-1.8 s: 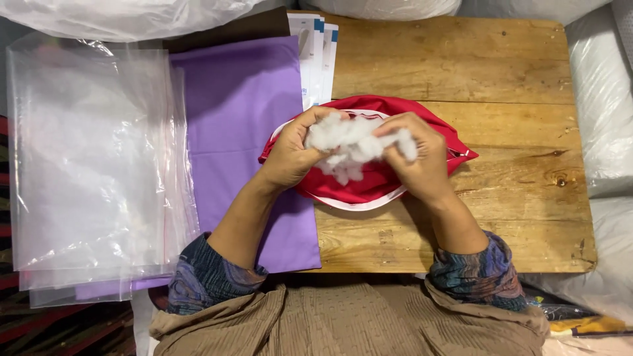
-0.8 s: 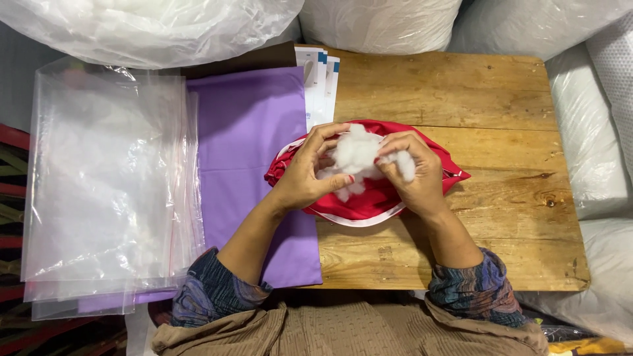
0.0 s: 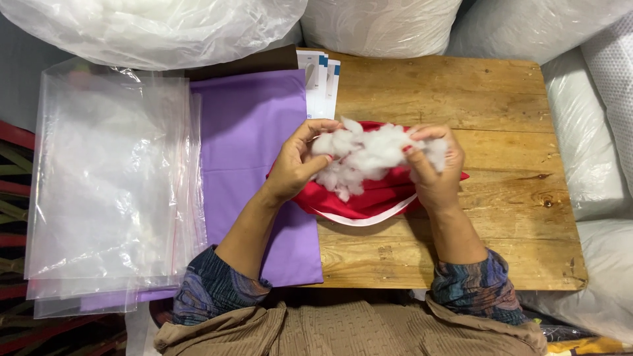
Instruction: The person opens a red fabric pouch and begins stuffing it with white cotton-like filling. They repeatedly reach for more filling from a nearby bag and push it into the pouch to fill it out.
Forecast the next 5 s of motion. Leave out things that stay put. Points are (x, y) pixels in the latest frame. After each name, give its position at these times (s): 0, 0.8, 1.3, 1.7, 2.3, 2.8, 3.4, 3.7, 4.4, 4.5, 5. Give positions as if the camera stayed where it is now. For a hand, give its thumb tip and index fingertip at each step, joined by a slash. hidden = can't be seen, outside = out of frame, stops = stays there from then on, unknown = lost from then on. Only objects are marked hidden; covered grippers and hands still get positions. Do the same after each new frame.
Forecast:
white fiber filling clump: (368, 155) (365, 163) (349, 165) (354, 163) (354, 173) (374, 159) (355, 169) (361, 161) (366, 162) (365, 161) (355, 170)
left hand: (331, 158)/(335, 122) (329, 161)/(339, 133) (332, 168)/(343, 140) (340, 163)/(340, 124) (345, 171)/(357, 137) (335, 144)/(342, 131) (345, 174)/(347, 157) (330, 151)/(329, 132) (329, 158)/(334, 140) (328, 154)/(330, 132) (335, 181)/(357, 138)
right hand: (405, 143)/(415, 138) (406, 149)/(415, 146) (355, 182)/(361, 139) (378, 166)/(376, 147) (363, 176)/(366, 166) (411, 148)/(417, 142) (372, 166)/(376, 159) (400, 149)/(409, 140) (395, 154)/(402, 147) (398, 160)/(407, 152) (354, 179)/(356, 167)

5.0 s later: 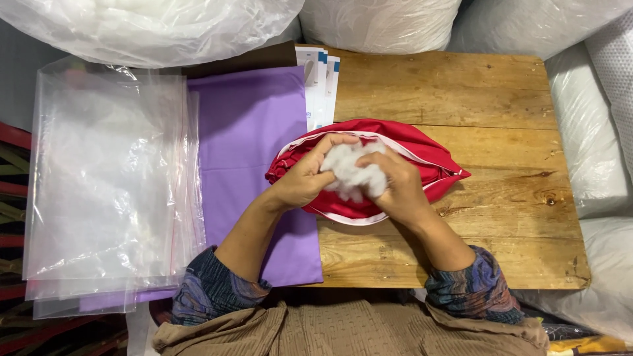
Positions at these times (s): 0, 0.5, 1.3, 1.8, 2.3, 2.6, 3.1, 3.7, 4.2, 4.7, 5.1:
white fiber filling clump: (354, 169) (359, 158) (364, 159) (371, 158) (361, 174) (379, 165) (374, 161) (364, 170) (360, 165) (356, 167) (371, 159)
left hand: (334, 180)/(356, 137) (338, 162)/(339, 133) (339, 161)/(334, 137) (320, 155)/(338, 137) (340, 181)/(351, 168) (342, 175)/(359, 145) (353, 176)/(359, 159) (374, 207)/(373, 150) (344, 169)/(341, 166) (346, 164)/(345, 159) (336, 151)/(334, 147)
right hand: (354, 178)/(356, 165) (363, 182)/(372, 141) (373, 180)/(379, 149) (399, 173)/(400, 162) (387, 196)/(369, 173) (391, 180)/(390, 168) (369, 171)/(373, 150) (361, 196)/(359, 143) (379, 187)/(368, 155) (370, 183)/(363, 165) (417, 151)/(409, 126)

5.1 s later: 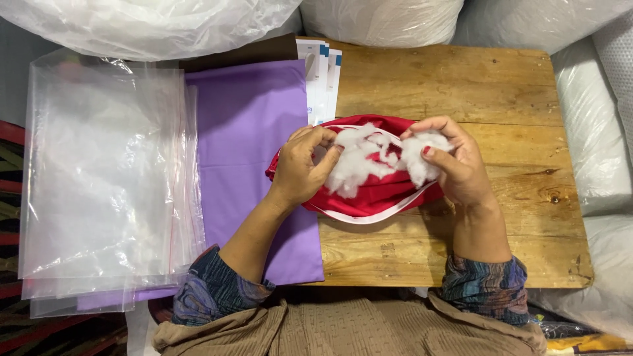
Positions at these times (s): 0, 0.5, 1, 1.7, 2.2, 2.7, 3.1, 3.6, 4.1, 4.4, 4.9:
white fiber filling clump: (374, 158) (363, 167) (354, 172) (365, 167) (355, 165) (367, 176) (365, 178) (317, 178) stops
white fiber filling clump: hidden hidden hidden hidden hidden hidden hidden hidden hidden outside (291, 63)
left hand: (338, 150)/(336, 145) (346, 169)/(346, 165) (344, 177)/(347, 163) (342, 155)/(344, 143) (338, 177)/(338, 167) (359, 177)/(370, 148) (357, 174)/(362, 148) (215, 90)/(201, 59) outside outside (276, 98)/(269, 73)
right hand: (421, 150)/(413, 124) (383, 170)/(378, 160) (359, 182)/(348, 148) (384, 177)/(385, 127) (378, 175)/(374, 160) (380, 161)/(371, 135) (370, 168)/(360, 139) (257, 117)/(238, 86) outside outside (310, 68)/(318, 63)

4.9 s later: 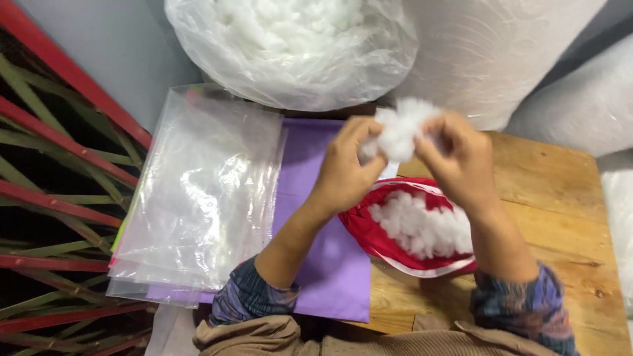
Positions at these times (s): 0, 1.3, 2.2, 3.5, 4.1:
white fiber filling clump: (401, 132) (426, 219) (416, 209) (418, 217) (417, 223)
left hand: (382, 154)/(384, 136) (393, 213)/(391, 206) (421, 234)/(418, 185) (404, 222)/(422, 191) (426, 255)/(435, 200)
right hand: (413, 137)/(420, 134) (454, 212)/(454, 204) (425, 236)/(417, 229) (440, 221)/(447, 216) (430, 225)/(435, 228)

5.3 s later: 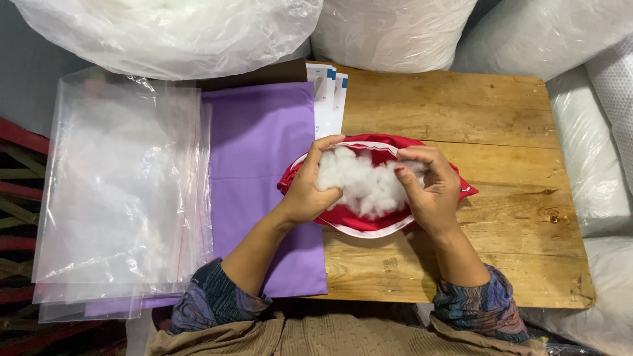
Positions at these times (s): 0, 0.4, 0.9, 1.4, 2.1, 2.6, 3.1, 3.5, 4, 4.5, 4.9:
white fiber filling clump: (360, 178) (352, 177) (350, 176) (361, 180) (362, 180) (349, 180) (363, 178) (353, 178) (354, 175) (342, 176) (353, 177)
left hand: (336, 189)/(341, 135) (339, 193)/(353, 146) (358, 196)/(355, 142) (343, 173)/(339, 165) (341, 177)/(338, 166) (350, 189)/(358, 157) (345, 172)/(342, 144) (354, 193)/(359, 165) (337, 188)/(344, 144) (343, 180)/(347, 151) (340, 170)/(344, 150)
right hand: (398, 166)/(402, 151) (374, 179)/(374, 164) (378, 182)/(372, 173) (406, 162)/(408, 152) (409, 161)/(412, 152) (369, 187)/(366, 180) (396, 171)/(404, 155) (373, 186)/(368, 175) (366, 186)/(376, 159) (365, 190)/(357, 178) (362, 197)/(369, 167)

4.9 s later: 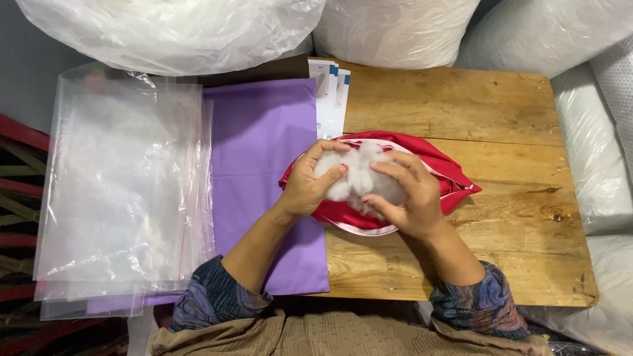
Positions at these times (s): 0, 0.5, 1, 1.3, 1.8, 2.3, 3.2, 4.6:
white fiber filling clump: (356, 174) (370, 177) (352, 175) (362, 173) (355, 173) (374, 176) (367, 178) (362, 176)
left hand: (343, 167)/(347, 147) (340, 168)/(341, 148) (347, 172)/(351, 144) (350, 180)/(355, 158) (351, 177)/(350, 165) (353, 167)/(347, 170) (347, 173)/(346, 164) (350, 195)/(363, 150)
right hand: (364, 194)/(372, 165) (410, 161)/(412, 155) (356, 196)/(351, 184) (382, 175)/(382, 168) (365, 190)/(362, 174) (408, 162)/(413, 161) (390, 177)/(391, 170) (372, 188)/(367, 175)

